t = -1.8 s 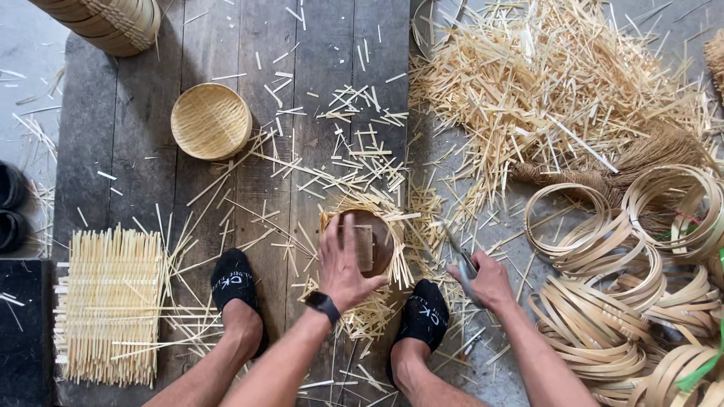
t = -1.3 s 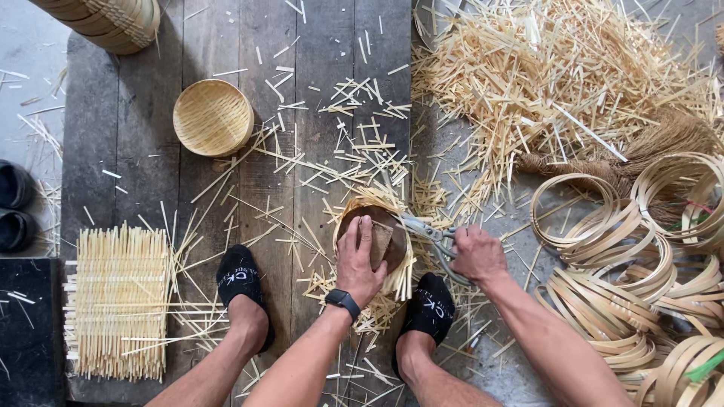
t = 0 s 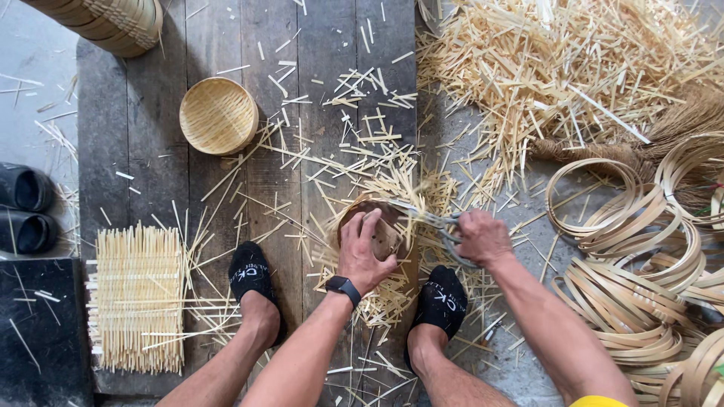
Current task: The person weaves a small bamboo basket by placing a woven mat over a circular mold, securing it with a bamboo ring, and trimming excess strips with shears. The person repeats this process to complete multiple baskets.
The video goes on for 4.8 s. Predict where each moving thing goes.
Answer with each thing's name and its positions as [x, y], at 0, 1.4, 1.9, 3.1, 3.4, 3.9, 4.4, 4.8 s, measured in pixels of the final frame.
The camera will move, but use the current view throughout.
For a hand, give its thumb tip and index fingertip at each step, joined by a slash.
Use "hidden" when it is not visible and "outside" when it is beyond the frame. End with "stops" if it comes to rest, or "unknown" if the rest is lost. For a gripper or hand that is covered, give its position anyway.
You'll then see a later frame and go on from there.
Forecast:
metal shears: [437, 223] [434, 225] [431, 223] [484, 205] stops
round wooden mold with block handle: [378, 232] [378, 238] [375, 240] [379, 244] [386, 250] [393, 259] stops
small round bamboo basket: [373, 234] [374, 239] [372, 240] [377, 247] [384, 250] [392, 258] stops
left hand: [392, 258]/[376, 210] [373, 268]/[391, 224] [390, 265]/[374, 219] [400, 267]/[368, 220] [377, 217]/[367, 212] [385, 220]/[379, 219] [362, 243]/[352, 233] [364, 242]/[354, 236]
right hand: [452, 229]/[470, 228] [459, 225]/[467, 226] [459, 223]/[466, 227] [473, 227]/[504, 228] [427, 240]/[432, 229] [415, 235]/[419, 235] [417, 256]/[419, 257] [426, 255]/[424, 257]

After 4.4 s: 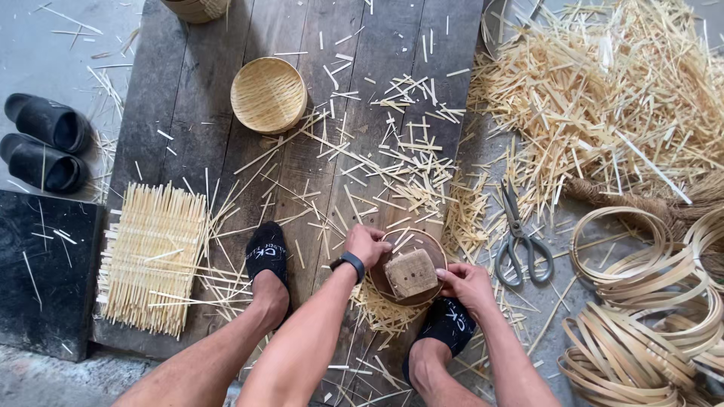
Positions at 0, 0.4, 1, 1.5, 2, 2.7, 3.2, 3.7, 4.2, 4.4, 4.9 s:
round wooden mold with block handle: [408, 268] [413, 268] [409, 263] [409, 262] [422, 259] [428, 272] [449, 283] [442, 294] [440, 303] stops
small round bamboo basket: [407, 267] [413, 269] [409, 263] [409, 264] [414, 244] [419, 250] [386, 238] [389, 213] [303, 88] [281, 85] [281, 91]
left hand: [388, 247]/[380, 236] [392, 247]/[382, 239] [390, 280]/[393, 277] [394, 288]/[392, 275] [388, 277]/[392, 252] [421, 251]/[413, 237] [351, 215]/[360, 215] [361, 247]/[372, 227] [301, 133]/[313, 122] [284, 124]/[292, 115] [315, 133]/[314, 116]
right hand: [439, 273]/[440, 274] [449, 274]/[445, 275] [434, 282]/[429, 280] [438, 282]/[440, 283] [450, 265]/[438, 263] [420, 275]/[422, 273] [468, 288]/[449, 279] [460, 308]/[452, 284] [457, 315]/[452, 284] [458, 323]/[453, 290] [463, 318]/[453, 286]

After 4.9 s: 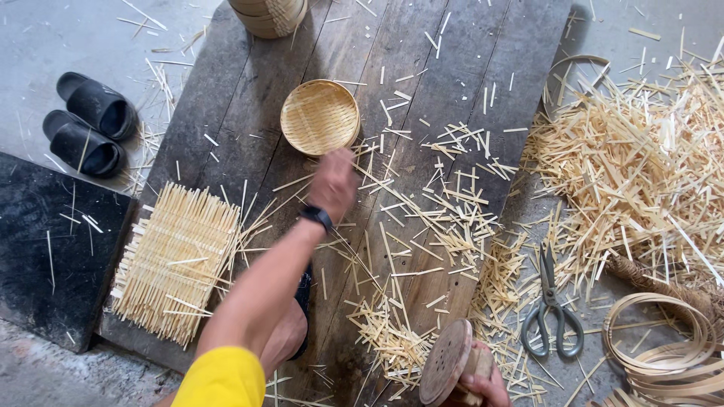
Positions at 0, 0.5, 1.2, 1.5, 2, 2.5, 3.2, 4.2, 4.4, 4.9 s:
round wooden mold with block handle: [451, 363] [433, 300] [427, 297] [427, 297] [427, 297] [427, 297] [473, 301] outside outside outside
left hand: [348, 168]/[352, 152] [404, 277]/[404, 265] [205, 259]/[201, 252] [252, 271]/[210, 250] [294, 274]/[259, 262] [317, 226]/[280, 208] [335, 287]/[332, 277] [297, 378]/[303, 355] [298, 376]/[301, 353] [403, 363]/[407, 345]
right hand: [476, 378]/[465, 339] [474, 313]/[456, 302] [472, 339]/[464, 335] [471, 339]/[462, 334] [471, 339]/[462, 333] [468, 340]/[460, 334] [495, 308]/[487, 296] outside outside outside

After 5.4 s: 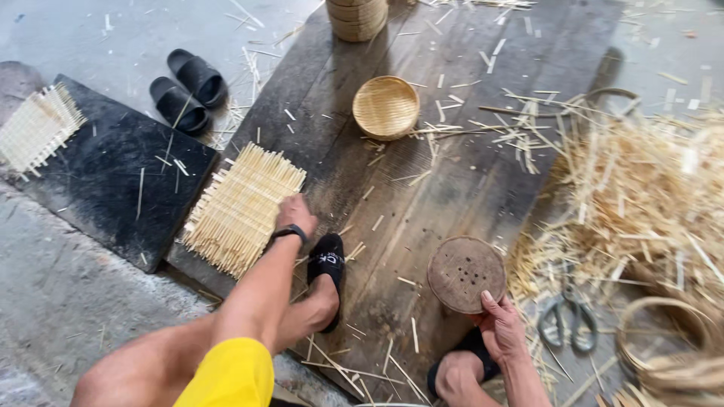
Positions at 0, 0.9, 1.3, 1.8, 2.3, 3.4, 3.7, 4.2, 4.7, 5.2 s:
round wooden mold with block handle: [466, 275] [450, 242] [450, 242] [450, 242] [450, 242] [450, 242] hidden hidden hidden hidden
woven bamboo mat: [243, 209] [288, 179] [286, 174] [281, 170] [264, 153] [164, 59] [452, 229] [457, 246] stops
woven bamboo mat: hidden hidden hidden hidden [270, 159] [269, 179] stops
stack of woven bamboo mats: [243, 213] [288, 181] [287, 177] [304, 186] stops
left hand: [313, 217]/[299, 196] [300, 221]/[294, 180] [291, 213]/[284, 185] [256, 193]/[250, 194] [207, 158]/[202, 157] [143, 137]/[147, 140] [390, 222]/[383, 215] [413, 243]/[410, 233] [416, 241]/[408, 227] [420, 234]/[411, 224]
right hand: [487, 294]/[484, 282] [479, 293]/[466, 287] [480, 291]/[467, 285] [477, 291]/[463, 282] [479, 288]/[464, 280] [490, 286]/[475, 278] [536, 271]/[501, 259] [490, 273]/[493, 261] stops

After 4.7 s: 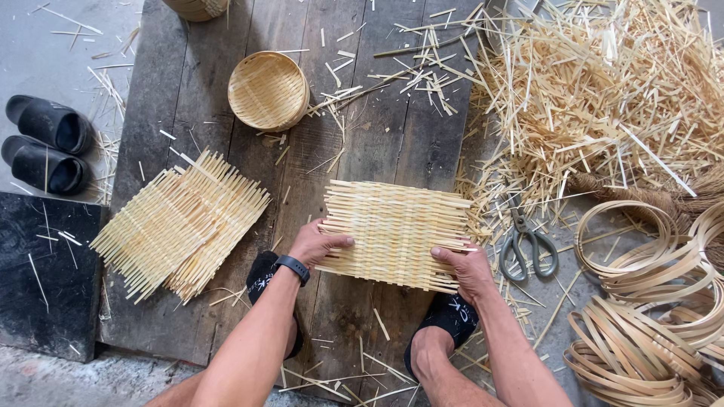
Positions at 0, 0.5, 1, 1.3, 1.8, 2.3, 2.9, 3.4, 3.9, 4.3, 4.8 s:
bamboo ring: hidden hidden hidden hidden hidden hidden [627, 239] outside [520, 292] [537, 402] outside
coil of bamboo rings: [626, 239] [626, 239] [626, 239] [626, 239] [626, 239] [626, 239] [609, 233] [625, 247] [612, 233] stops
left hand: [352, 240]/[343, 225] [352, 232]/[344, 221] [352, 235]/[344, 221] [366, 231]/[341, 196] [384, 273]/[380, 273] [389, 281]/[388, 278] [438, 333]/[434, 323] [542, 347]/[536, 295] [483, 265]/[489, 290] [510, 342]/[522, 336] [433, 290]/[438, 363]
right hand: [434, 253]/[437, 239] [429, 252]/[435, 240] [428, 252]/[436, 238] [429, 250]/[436, 236] [428, 248]/[436, 236] [559, 236]/[567, 237] [616, 247]/[627, 248] outside outside [554, 388]/[579, 357] [435, 369]/[436, 348]

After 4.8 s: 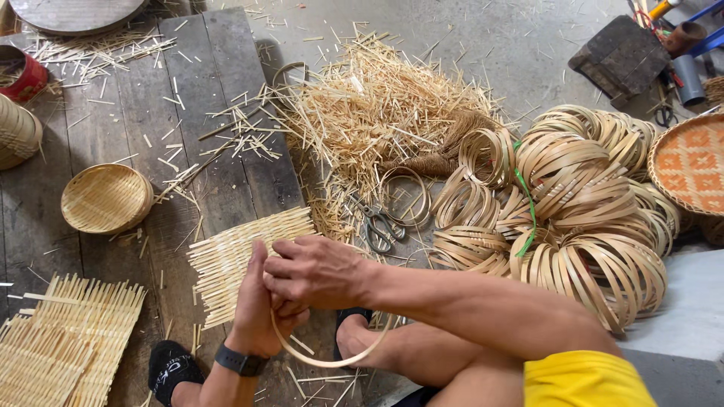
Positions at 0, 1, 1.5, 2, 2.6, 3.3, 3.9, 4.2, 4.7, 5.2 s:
bamboo ring: [331, 313] [275, 273] [274, 282] [265, 269] [272, 265] [272, 266] [269, 271] [271, 257] stops
left hand: [254, 244]/[277, 285] [218, 249]/[230, 265] [232, 253]/[234, 272] [229, 272]/[226, 270] [239, 274]/[231, 271] [239, 276]/[232, 273] [234, 278]/[233, 275] [257, 228]/[258, 222] [258, 234]/[258, 231] [260, 234]/[258, 229]
right hand: [277, 289]/[269, 274] [311, 223]/[300, 247] [292, 228]/[315, 244] [295, 249]/[301, 246] [301, 246]/[304, 243] [299, 247]/[302, 242] [294, 252]/[298, 247] [272, 294]/[244, 255] [269, 300]/[247, 261] [268, 301]/[249, 263]

